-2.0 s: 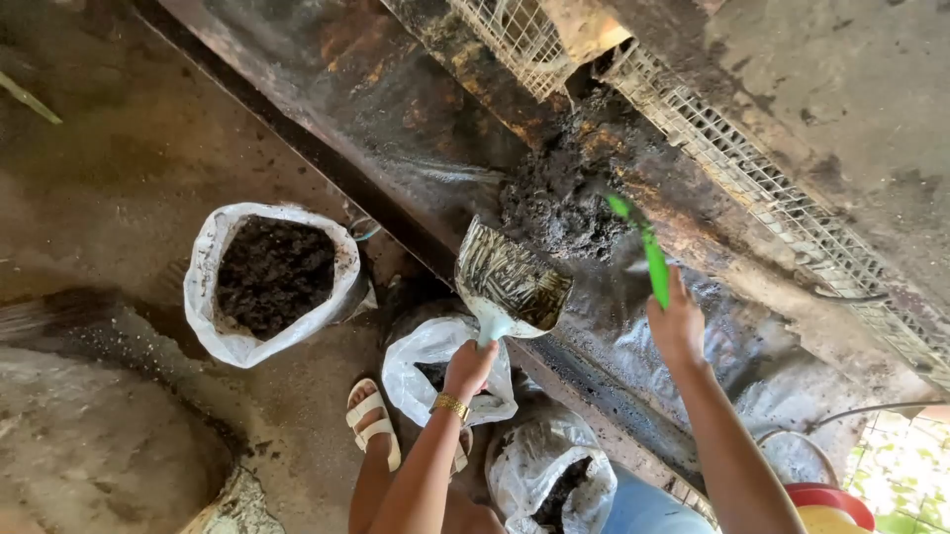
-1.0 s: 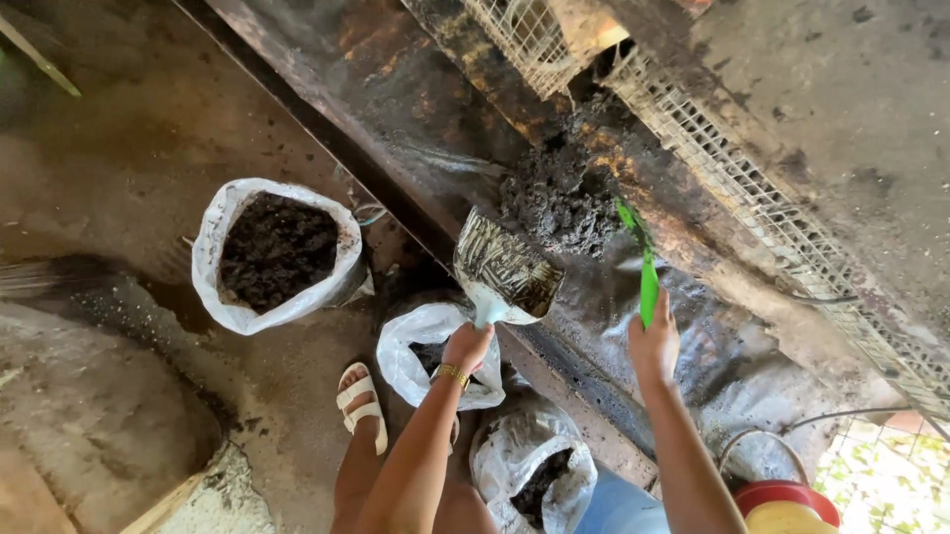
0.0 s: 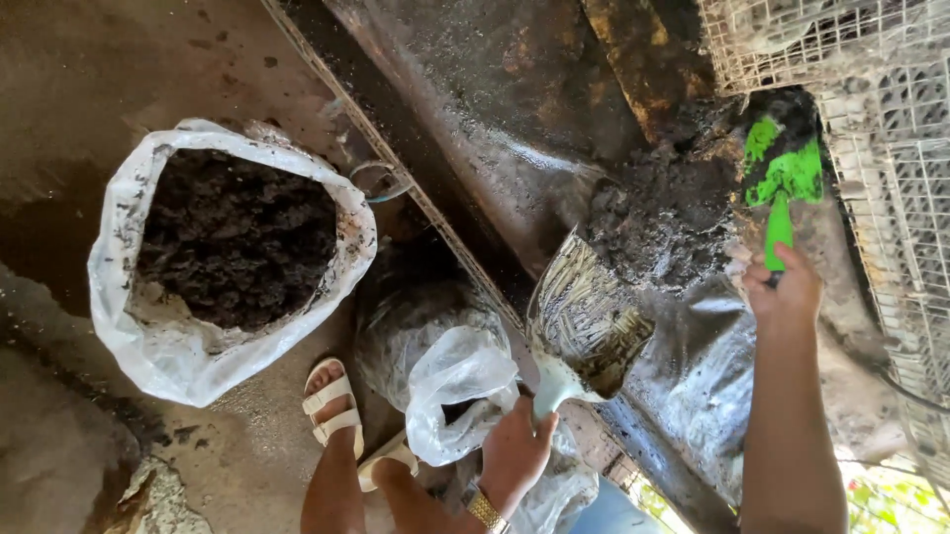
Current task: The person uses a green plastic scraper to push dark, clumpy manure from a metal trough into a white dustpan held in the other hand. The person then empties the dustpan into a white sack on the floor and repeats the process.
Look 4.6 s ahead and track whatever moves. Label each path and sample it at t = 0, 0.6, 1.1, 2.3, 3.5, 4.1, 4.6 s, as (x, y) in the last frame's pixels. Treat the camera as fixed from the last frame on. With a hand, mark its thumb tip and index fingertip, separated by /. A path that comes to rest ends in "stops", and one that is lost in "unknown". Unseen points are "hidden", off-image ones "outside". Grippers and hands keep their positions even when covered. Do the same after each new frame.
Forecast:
green plastic scraper: (781, 185) (799, 166) (787, 143) (754, 280) (786, 187) (785, 170) (793, 210)
dark clumpy manure: (661, 220) (661, 220) (661, 220) (671, 236) (665, 223) stops
left hand: (556, 410)/(532, 396) (554, 414)/(541, 418) (552, 414)/(539, 423) (575, 417)/(537, 412) (547, 404)/(530, 408) (548, 409)/(531, 410) (549, 409)/(534, 420)
right hand: (771, 248)/(781, 239) (792, 211)/(806, 199) (774, 180)/(789, 173) (746, 342)/(764, 314) (755, 232)/(795, 211) (762, 201)/(796, 188) (767, 264)/(799, 250)

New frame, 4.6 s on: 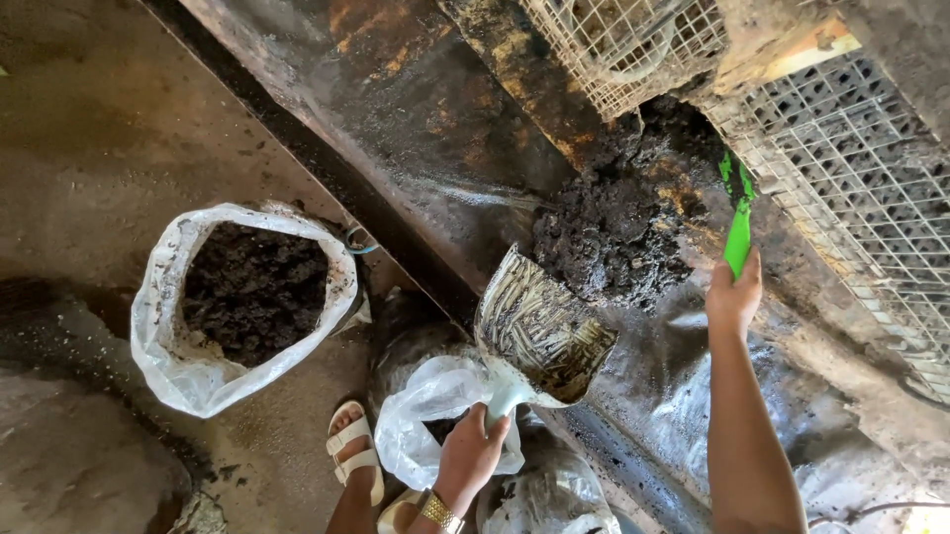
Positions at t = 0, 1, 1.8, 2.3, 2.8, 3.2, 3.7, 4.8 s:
green plastic scraper: (741, 208) (731, 212) (646, 257) (685, 260) (692, 356) (735, 337) (744, 294) (718, 238)
dark clumpy manure: (612, 234) (612, 234) (600, 258) (594, 229) (595, 246) (601, 240) stops
right hand: (725, 264)/(760, 247) (720, 260)/(725, 248) (682, 322)/(688, 279) (666, 317)/(683, 290) (691, 427)/(712, 392) (716, 412)/(747, 377) (732, 356)/(756, 339) (722, 307)/(739, 285)

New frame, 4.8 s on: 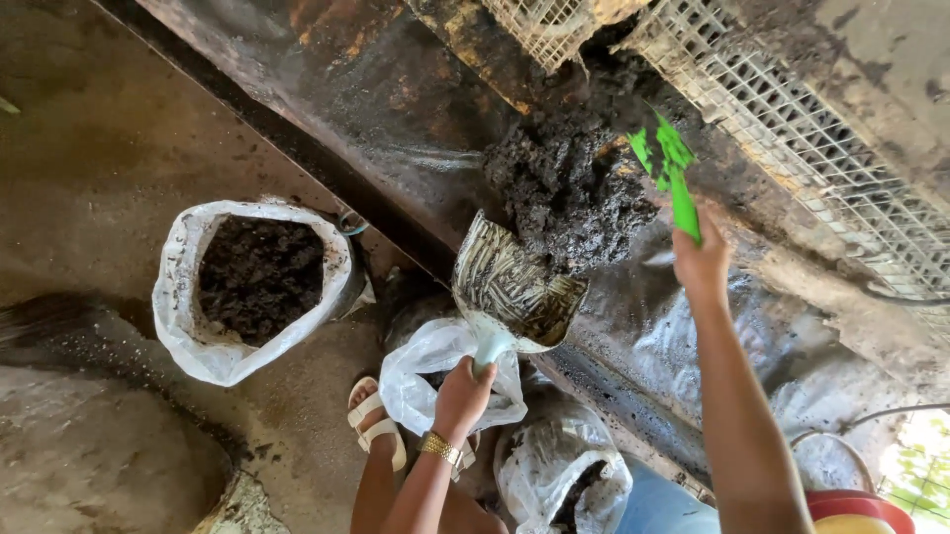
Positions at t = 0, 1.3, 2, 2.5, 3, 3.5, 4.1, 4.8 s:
green plastic scraper: (671, 169) (660, 132) (670, 90) (612, 86) (582, 162) (675, 158) (606, 167) (575, 105)
dark clumpy manure: (568, 188) (568, 188) (568, 188) (568, 188) (549, 191) (562, 185) (552, 190) (553, 183)
right hand: (680, 232)/(697, 211) (661, 176)/(662, 166) (657, 115)/(672, 102) (611, 123)/(631, 95) (603, 217)/(614, 167) (676, 227)/(699, 200) (617, 215)/(635, 171) (592, 128)/(596, 118)

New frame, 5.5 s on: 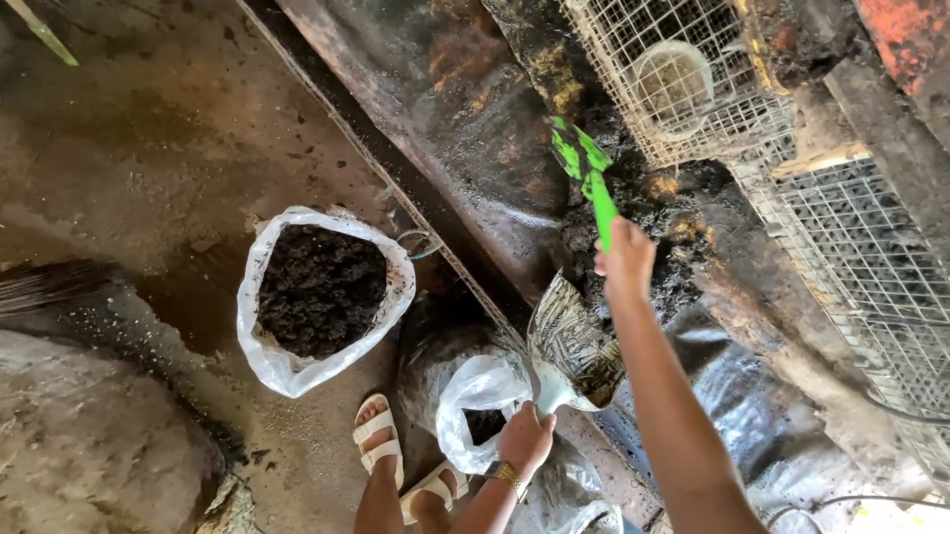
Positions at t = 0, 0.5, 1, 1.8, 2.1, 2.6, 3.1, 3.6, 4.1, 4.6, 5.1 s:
green plastic scraper: (591, 175) (533, 175) (561, 109) (600, 193) (648, 258) (752, 347) (728, 308) (744, 376) (748, 416) (712, 435) (693, 429)
dirty white dustpan: (572, 349) (553, 344) (555, 339) (543, 323) (560, 337) (574, 351) (574, 346) (575, 351) (568, 346) (572, 357) (569, 355)
dark clumpy manure: (631, 215) (631, 215) (631, 215) (641, 248) (629, 250) (622, 255) stops
left hand: (553, 413)/(543, 417) (553, 413)/(541, 414) (551, 415)/(538, 416) (540, 407)/(525, 412) (550, 409)/(529, 413) (553, 417)/(533, 415) (546, 416)/(537, 419) (552, 420)/(535, 420) (545, 413)/(517, 405) (553, 427)/(526, 425) (553, 424)/(525, 423)
right hand: (618, 224)/(607, 227) (515, 235)/(521, 234) (552, 134)/(565, 136) (589, 209)/(585, 215) (657, 287)/(633, 285) (745, 399)/(710, 369) (736, 337)/(710, 334) (745, 427)/(728, 423) (741, 463)/(717, 445) (698, 471)/(682, 457) (687, 464)/(679, 464)

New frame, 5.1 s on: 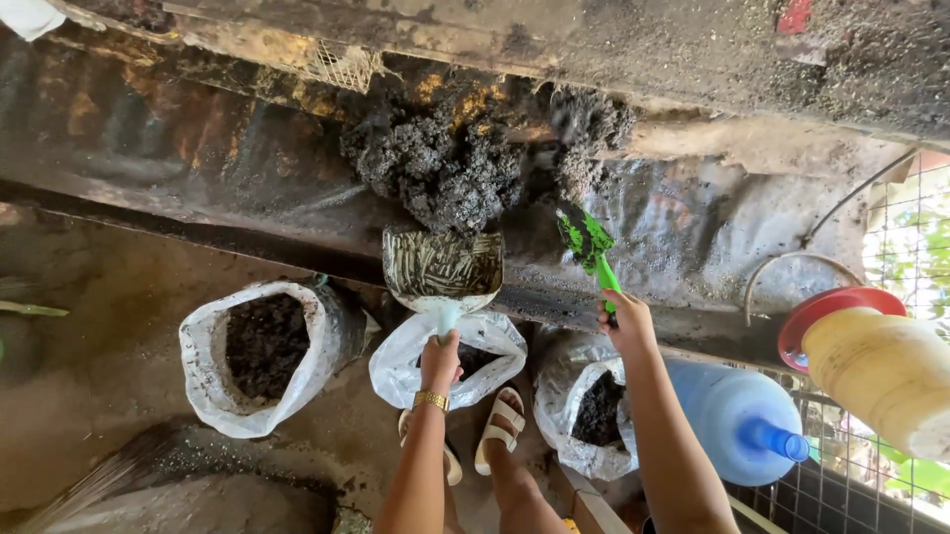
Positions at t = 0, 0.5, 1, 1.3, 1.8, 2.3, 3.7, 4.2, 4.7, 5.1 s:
green plastic scraper: (595, 255) (681, 167) (590, 177) (637, 160) (601, 152) (628, 134) (595, 248) (584, 227) (626, 210) (573, 256)
dirty white dustpan: (442, 271) (443, 270) (445, 270) (444, 272) (447, 271) (448, 268) (450, 282) (479, 287) (483, 284) (486, 283)
dark clumpy manure: (438, 166) (438, 166) (447, 159) (451, 164) (451, 164) (451, 164) (451, 169) (458, 166) (466, 169) (465, 171)
left hand: (456, 331)/(450, 344) (455, 333)/(449, 343) (456, 334)/(449, 344) (456, 337)/(452, 345) (459, 338)/(456, 347) (462, 337)/(461, 347) (453, 343)/(448, 347) (472, 344)/(465, 350) (481, 346)/(474, 355) (482, 347)/(476, 356)
right hand: (603, 288)/(606, 291) (678, 201)/(684, 208) (597, 229)/(604, 219) (645, 210)/(648, 208) (600, 198)/(604, 199) (625, 175)/(631, 179) (595, 299)/(614, 287) (582, 275)/(596, 256) (622, 251)/(631, 243) (571, 308)/(585, 290)

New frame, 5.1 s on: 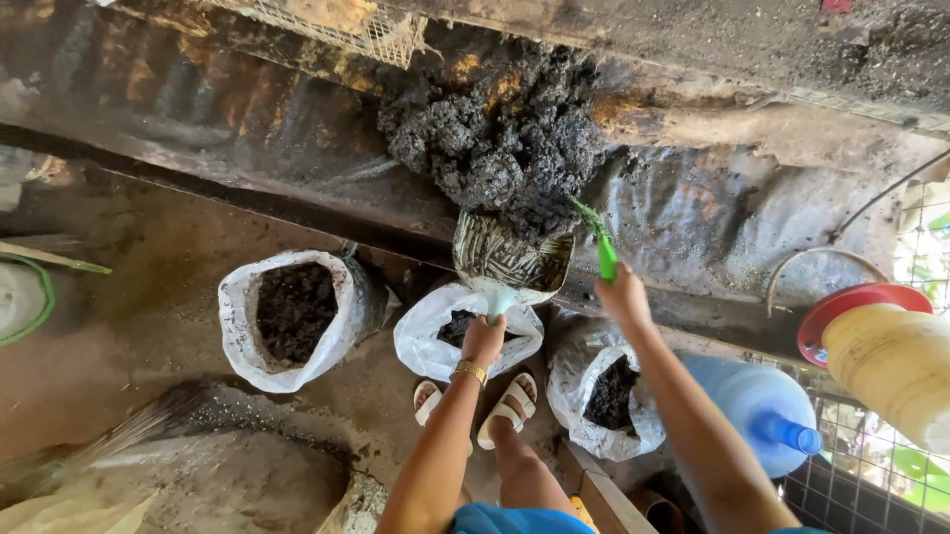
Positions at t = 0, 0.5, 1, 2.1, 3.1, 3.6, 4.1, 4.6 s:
green plastic scraper: (600, 234) (582, 220) (583, 249) (532, 275) (638, 443) (623, 441) (617, 416) (614, 415)
dirty white dustpan: (512, 258) (510, 259) (510, 261) (502, 262) (619, 381) (624, 392) (621, 370) (613, 362)
left hand: (505, 318)/(497, 328) (505, 320)/(496, 330) (503, 322)/(497, 333) (492, 343)/(486, 345) (538, 428)/(538, 417) (560, 415)/(557, 409) (563, 388)/(558, 384) (557, 379)/(552, 376)
right hand: (595, 284)/(608, 269) (581, 266)/(594, 252) (584, 301)/(597, 277) (525, 331)/(547, 304) (587, 481)/(618, 484) (587, 459)/(599, 466) (591, 433)/(594, 435) (587, 432)/(589, 435)

